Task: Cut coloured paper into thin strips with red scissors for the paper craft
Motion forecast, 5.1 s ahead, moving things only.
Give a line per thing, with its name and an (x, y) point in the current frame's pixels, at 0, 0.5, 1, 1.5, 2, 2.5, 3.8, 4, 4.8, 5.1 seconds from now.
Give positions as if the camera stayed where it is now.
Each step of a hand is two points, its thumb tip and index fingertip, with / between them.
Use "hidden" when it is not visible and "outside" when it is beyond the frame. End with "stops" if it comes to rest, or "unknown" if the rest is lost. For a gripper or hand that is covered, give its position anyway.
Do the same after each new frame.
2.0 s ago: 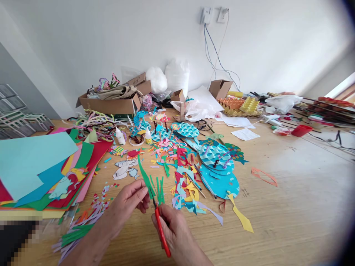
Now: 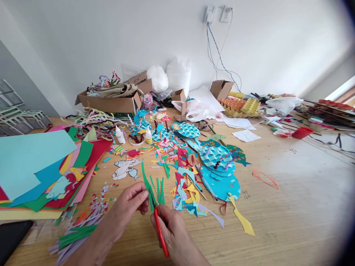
red scissors: (159, 225) (159, 226) (159, 227) (160, 227) (161, 227) (166, 221) (257, 224) stops
green paper piece: (146, 183) (148, 186) (148, 186) (148, 187) (149, 189) (149, 188) (135, 192) (130, 195) stops
bunch of thin green paper strips: (160, 191) (160, 191) (160, 191) (160, 191) (160, 191) (160, 191) (160, 191) (160, 191) (159, 199) (161, 196)
left hand: (151, 192)/(148, 202) (154, 196)/(151, 205) (151, 190)/(148, 201) (152, 193)/(149, 203) (153, 196)/(151, 205) (153, 194)/(153, 203) (140, 198)/(140, 204) (139, 198)/(139, 199) (140, 194)/(139, 195) (138, 195)/(137, 194)
right hand: (154, 213)/(158, 228) (154, 213)/(149, 225) (155, 216)/(158, 230) (156, 214)/(154, 227) (155, 212)/(149, 222) (162, 206)/(160, 220) (185, 201)/(182, 204) (164, 188)/(168, 189) (161, 185)/(160, 184) (166, 185)/(163, 185)

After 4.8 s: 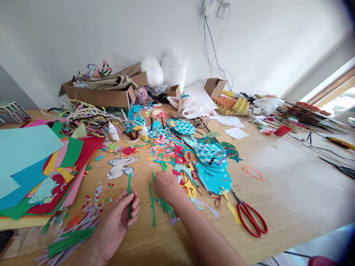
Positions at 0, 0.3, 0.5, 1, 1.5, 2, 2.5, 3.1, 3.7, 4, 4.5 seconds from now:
green paper piece: (129, 194) (127, 195) (128, 195) (132, 191) (139, 182) (152, 176) (134, 173) (129, 183) (125, 187) (131, 191) (132, 177)
bunch of thin green paper strips: (163, 199) (164, 196) (156, 183) (155, 186) (162, 185) (157, 177) (135, 170) (130, 182) (125, 183) (132, 188) (131, 175)
long thin green paper strip: (153, 205) (153, 205) (153, 205) (153, 205) (153, 205) (153, 205) (153, 205) (153, 205) (157, 222) (152, 198) (139, 208)
lilac paper scrap: (174, 218) (174, 218) (174, 218) (174, 218) (174, 218) (174, 218) (141, 223) hidden hidden hidden hidden
left hand: (139, 195)/(138, 195) (137, 195)/(136, 194) (138, 194)/(137, 194) (140, 191)/(140, 192) (147, 179)/(149, 179) (160, 178)/(159, 182) (141, 171)/(141, 172) (136, 178)/(136, 181) (135, 183)/(135, 183) (140, 186)/(139, 188) (144, 183)/(143, 185)
right hand: (159, 183)/(157, 182) (164, 183)/(161, 183) (163, 184)/(160, 184) (152, 182)/(154, 179) (161, 173)/(162, 176) (159, 172)/(158, 175) (150, 215)/(145, 212) (170, 190)/(167, 189) (153, 196)/(149, 196) (154, 183)/(152, 185) (151, 188)/(151, 192)

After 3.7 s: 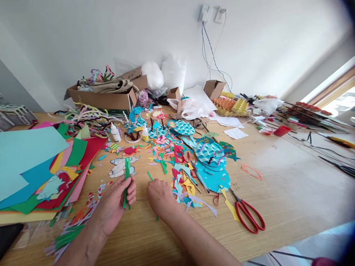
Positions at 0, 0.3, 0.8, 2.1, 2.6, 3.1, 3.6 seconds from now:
green paper piece: (126, 182) (132, 186) (133, 172) (88, 228) (86, 229) (90, 224) (77, 232)
bunch of thin green paper strips: (127, 176) (133, 182) (134, 169) (88, 228) (88, 227) (91, 223) (79, 231)
long thin green paper strip: (156, 213) (151, 190) (144, 193) hidden hidden hidden hidden
left hand: (136, 179)/(136, 180) (140, 183)/(140, 184) (144, 179)/(144, 182) (84, 226)/(96, 213) (77, 238)/(84, 218) (80, 232)/(88, 223) (106, 169)/(112, 172)
right hand: (154, 193)/(149, 193) (155, 181)/(152, 182) (151, 185)/(151, 188) (145, 199)/(145, 196) (148, 203)/(147, 207) (149, 206)/(145, 211) (149, 200)/(145, 205)

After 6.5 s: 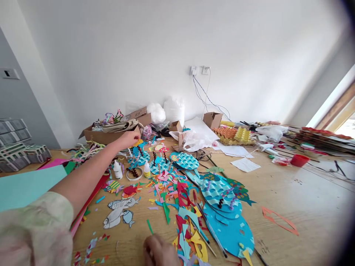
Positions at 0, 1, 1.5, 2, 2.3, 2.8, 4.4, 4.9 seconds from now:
yellow paper fish with pipe cleaner: hidden (165, 209) (157, 223) (154, 225) (154, 225) (155, 224) (168, 205) (160, 222)
blue paper fish with pipe cleaner: hidden hidden hidden hidden hidden (137, 153) (137, 215) (141, 227)
left hand: (143, 143)/(143, 140) (135, 164)/(135, 161) unknown

